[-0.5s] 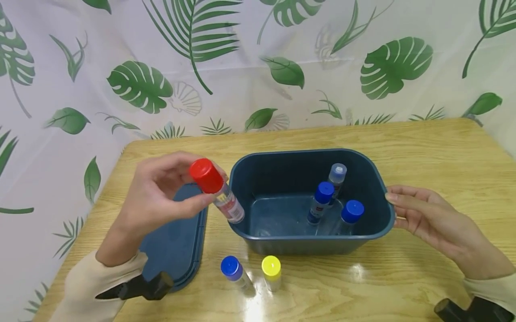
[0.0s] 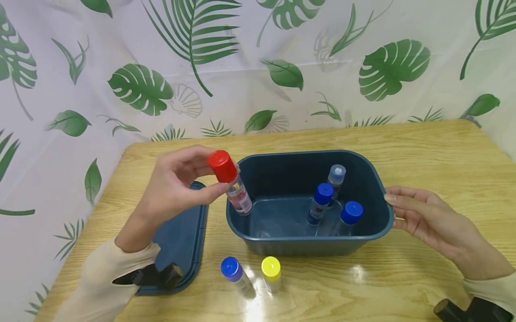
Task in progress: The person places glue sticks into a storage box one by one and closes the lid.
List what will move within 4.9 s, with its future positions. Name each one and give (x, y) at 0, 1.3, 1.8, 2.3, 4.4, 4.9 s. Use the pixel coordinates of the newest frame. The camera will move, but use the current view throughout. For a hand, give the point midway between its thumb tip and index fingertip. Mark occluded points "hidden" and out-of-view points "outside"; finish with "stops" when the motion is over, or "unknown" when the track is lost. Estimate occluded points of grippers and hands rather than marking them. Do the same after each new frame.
red-capped glue stick: (231, 183) (259, 181) (265, 191) stops
left hand: (238, 172) (266, 168) (276, 182) (275, 185) (277, 179) (269, 172)

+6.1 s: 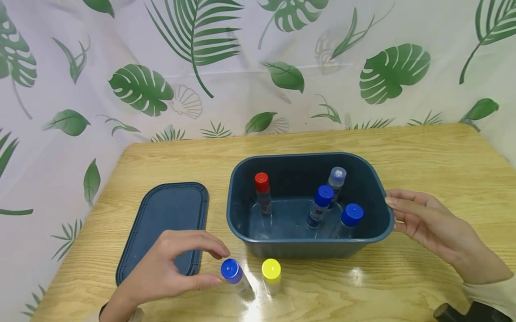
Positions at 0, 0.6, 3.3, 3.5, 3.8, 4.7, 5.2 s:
blue-capped glue stick: (237, 278) (238, 279) (231, 219) (238, 206) (250, 200) (280, 203) (284, 206)
left hand: (236, 258) (248, 265) (242, 208) (247, 195) (260, 189) (290, 194) (295, 197)

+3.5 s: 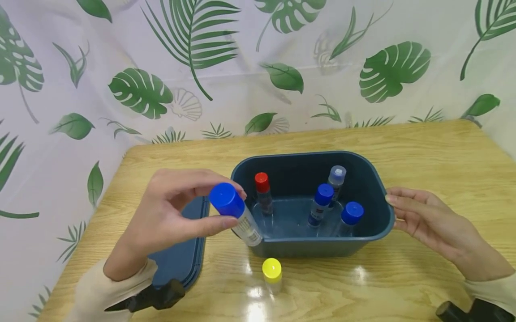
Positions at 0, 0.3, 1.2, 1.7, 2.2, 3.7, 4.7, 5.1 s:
blue-capped glue stick: (237, 215) (250, 208) (280, 206) (284, 209) stops
left hand: (246, 204) (259, 197) (290, 198) (295, 199) (297, 201) (297, 194) (269, 210) (245, 238)

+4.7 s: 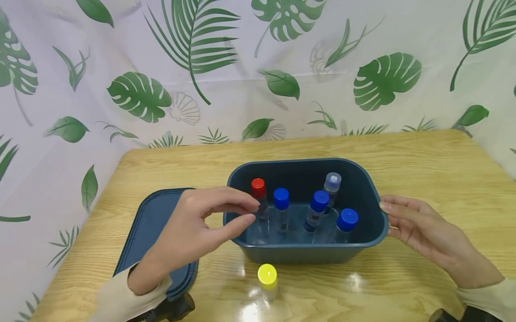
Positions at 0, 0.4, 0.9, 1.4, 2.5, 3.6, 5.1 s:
left hand: (263, 209) (238, 237) (252, 266) (266, 266) (278, 270) stops

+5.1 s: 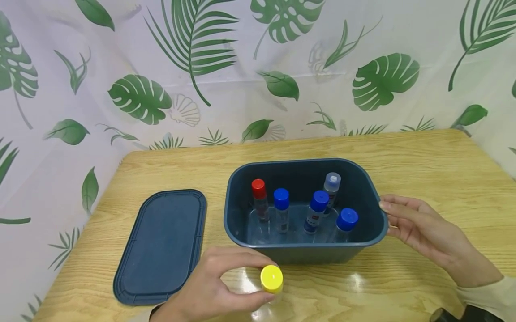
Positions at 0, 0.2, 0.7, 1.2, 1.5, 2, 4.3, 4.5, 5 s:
yellow-capped glue stick: (272, 284) (271, 285) (267, 280) (265, 264) (262, 256) (260, 234) (257, 211) stops
left hand: (281, 270) (280, 270) (276, 267) (274, 252) (272, 241) (269, 221) (264, 200) stops

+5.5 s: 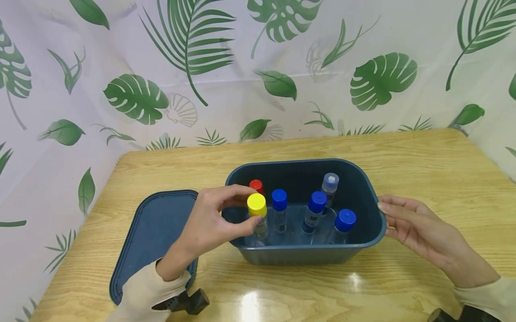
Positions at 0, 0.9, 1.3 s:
yellow-capped glue stick: (259, 216) (261, 226) (260, 225)
left hand: (268, 205) (271, 215) (272, 215)

